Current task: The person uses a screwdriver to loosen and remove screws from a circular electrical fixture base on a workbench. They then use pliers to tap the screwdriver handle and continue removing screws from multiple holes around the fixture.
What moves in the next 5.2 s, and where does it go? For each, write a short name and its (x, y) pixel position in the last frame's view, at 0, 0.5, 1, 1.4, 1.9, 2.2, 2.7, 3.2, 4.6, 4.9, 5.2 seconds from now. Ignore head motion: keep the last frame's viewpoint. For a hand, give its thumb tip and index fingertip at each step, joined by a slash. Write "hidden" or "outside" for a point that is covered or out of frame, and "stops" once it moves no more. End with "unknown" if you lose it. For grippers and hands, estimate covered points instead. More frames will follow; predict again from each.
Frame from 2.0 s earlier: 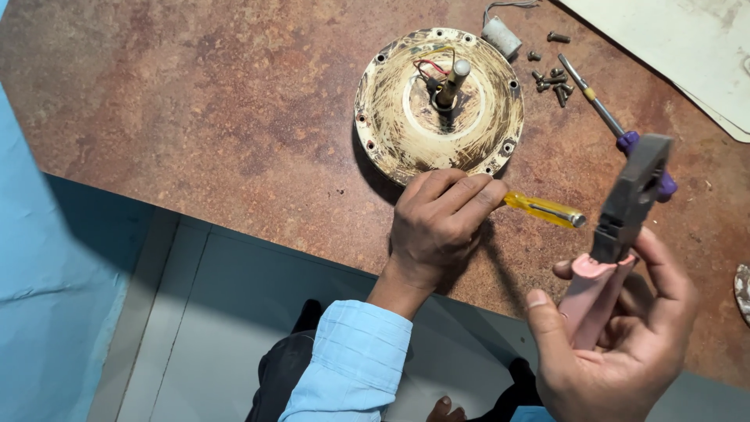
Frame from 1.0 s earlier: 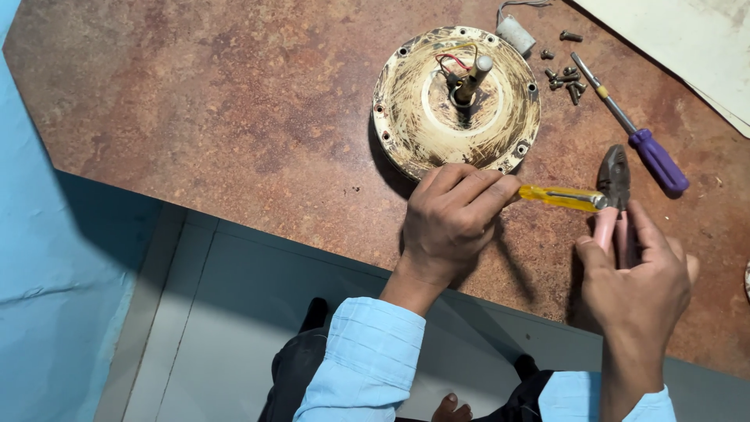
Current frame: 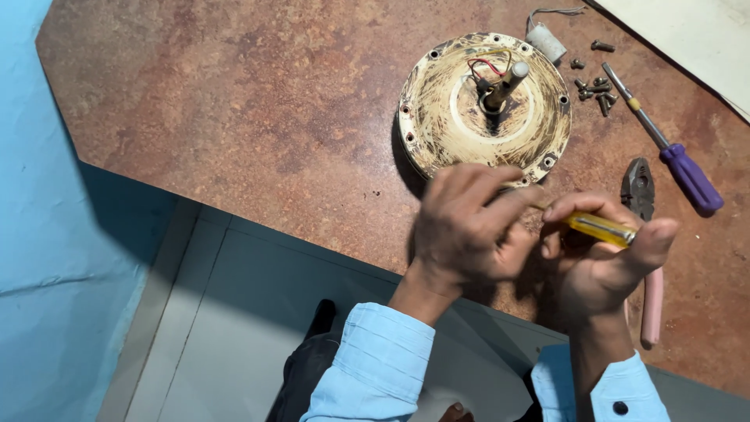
yellow tester screwdriver: (584, 222) (554, 240) (607, 217) (582, 232) (615, 216) (613, 217) (630, 204) (622, 206) (614, 204) (645, 207) (624, 206)
left hand: (507, 214)/(527, 188) (456, 176)/(467, 151) (443, 166)/(458, 135) (466, 180)/(483, 151) (468, 178)/(485, 152) (507, 183)/(509, 159) (517, 200)/(511, 160) (517, 199)/(514, 174) (518, 199)/(507, 184) (521, 197)/(509, 184) (525, 197)/(514, 182)
right hand: (682, 236)/(559, 230) (607, 261)/(538, 230) (699, 249)/(583, 229) (670, 245)/(559, 226) (699, 251)/(592, 227) (691, 241)/(601, 227) (612, 189)/(629, 187) (589, 187)/(644, 203) (592, 183)/(628, 192) (630, 176)/(671, 190) (600, 185)/(642, 200)

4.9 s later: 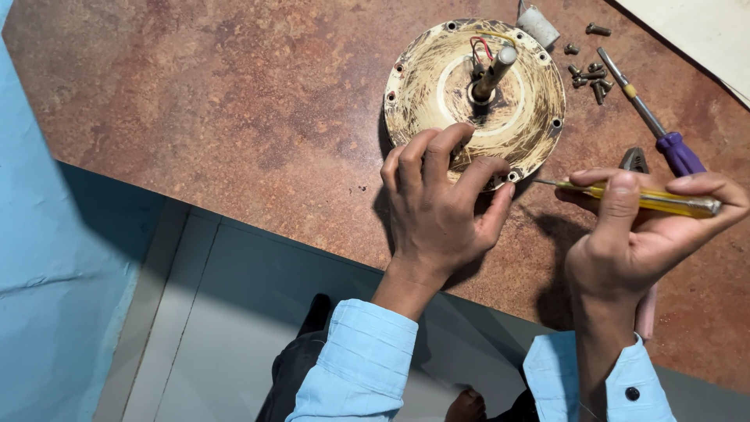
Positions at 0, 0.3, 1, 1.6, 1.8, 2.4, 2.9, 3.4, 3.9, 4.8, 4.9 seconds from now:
yellow tester screwdriver: (639, 197) (617, 197) (602, 194) (659, 203) (645, 195) (640, 196) (653, 201) (650, 199) (645, 185) (629, 186) (608, 186)
round cream fan motor housing: (475, 105) (474, 105) (476, 104) (483, 107) (480, 105) (483, 111) (480, 112) (466, 156) (454, 171) (459, 164) (457, 165)
left hand: (509, 189)/(496, 175) (513, 189)/(501, 173) (506, 189)/(497, 171) (502, 191)/(494, 174) (500, 189)/(491, 173) (501, 171)/(483, 133) (512, 90)/(470, 76) (486, 137)/(457, 132) (473, 155)/(443, 150) (476, 150)/(456, 146) (474, 149)/(455, 146)
right hand: (623, 164)/(667, 179) (591, 175)/(636, 190) (585, 171)/(624, 180) (642, 164)/(693, 172) (634, 187)/(677, 187) (634, 174)/(676, 179) (647, 178)/(688, 185) (650, 179)/(687, 185) (629, 166)/(682, 164) (590, 174)/(640, 166) (573, 179)/(624, 165)

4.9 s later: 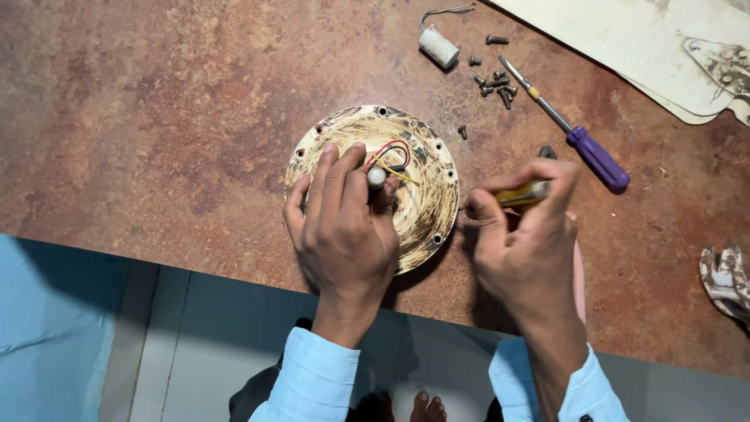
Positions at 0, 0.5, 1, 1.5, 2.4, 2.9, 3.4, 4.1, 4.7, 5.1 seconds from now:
yellow tester screwdriver: (513, 197) (538, 200) (544, 200) (536, 210) (536, 212) (491, 250) (533, 216) (530, 210) (538, 241) (466, 286)
left hand: (384, 175)/(370, 172) (387, 177)/(368, 178) (385, 175)/(364, 169) (383, 178)/(362, 177) (385, 175)/(359, 165) (383, 175)/(359, 169) (384, 172)/(354, 164) (386, 176)/(361, 174) stops
right hand: (484, 192)/(523, 177) (540, 188)/(562, 185) (636, 194)/(561, 218) (618, 196)/(565, 232) (607, 191)/(573, 234) (505, 240)/(497, 268) (608, 204)/(564, 244) (620, 198)/(540, 238) (621, 229)/(558, 264) (471, 300)/(475, 307)

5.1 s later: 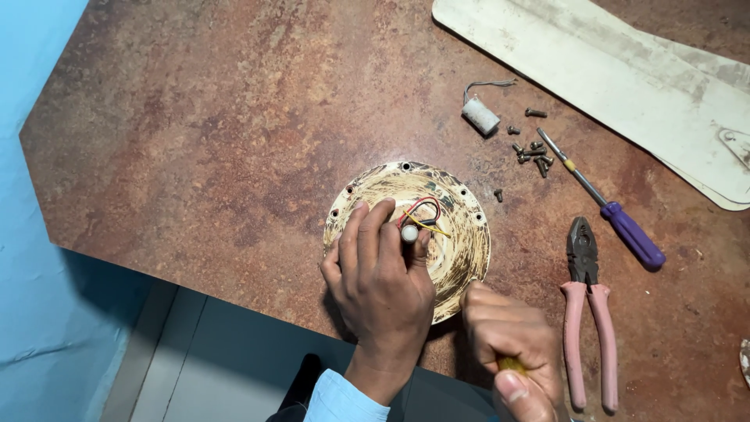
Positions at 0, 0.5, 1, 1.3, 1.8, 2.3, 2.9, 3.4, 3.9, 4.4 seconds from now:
yellow tester screwdriver: (502, 346) (469, 353) (447, 351) (452, 345) (582, 287) (565, 284) (569, 267) (562, 283) (559, 291) (560, 280)
right hand: (509, 362)/(507, 367) (444, 366)/(468, 358) (413, 364)/(432, 352) (419, 353)/(444, 350) (664, 290)/(614, 320) (635, 289)/(589, 318) (650, 254)/(608, 288) (641, 277)/(590, 314) (627, 282)/(582, 317) (649, 267)/(593, 302)

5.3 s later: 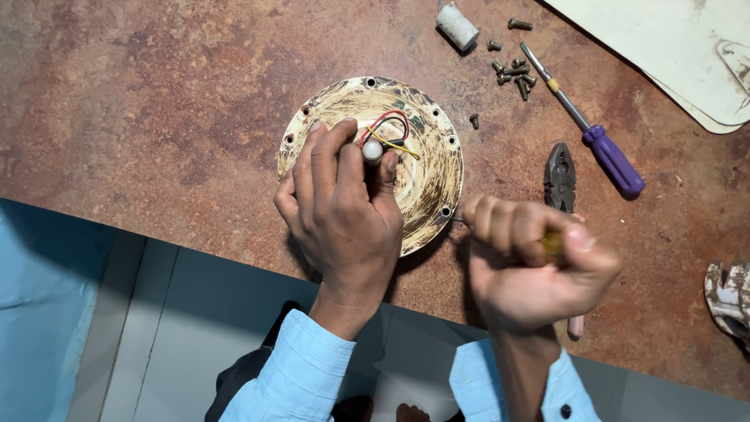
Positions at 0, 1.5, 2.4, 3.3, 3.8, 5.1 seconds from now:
yellow tester screwdriver: (527, 236) (536, 228) (515, 234) (546, 226) (549, 217) (546, 219)
left hand: (394, 154)/(365, 153) (396, 154)/(365, 147) (400, 154)/(373, 154) (398, 153)/(372, 146) (394, 154)/(371, 140) (390, 155)/(383, 133)
right hand: (577, 226)/(536, 264) (615, 210)/(581, 252) (561, 224)/(533, 258) (644, 210)/(590, 247) (643, 191)/(593, 236) (629, 213)/(581, 249)

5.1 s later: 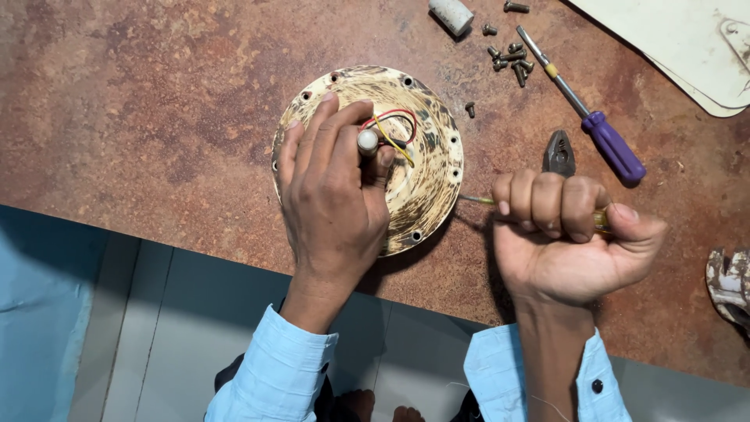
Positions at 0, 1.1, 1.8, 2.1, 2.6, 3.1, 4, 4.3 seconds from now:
left hand: (376, 148)/(368, 124) (383, 146)/(376, 123) (394, 145)/(380, 140) (395, 144)/(384, 135) (402, 142)/(379, 125) stops
right hand: (628, 202)/(578, 240) (591, 220)/(547, 249) (650, 184)/(589, 224) (631, 195)/(578, 242) (649, 193)/(599, 223) (659, 194)/(586, 237) (584, 212)/(545, 248) (638, 188)/(589, 224)

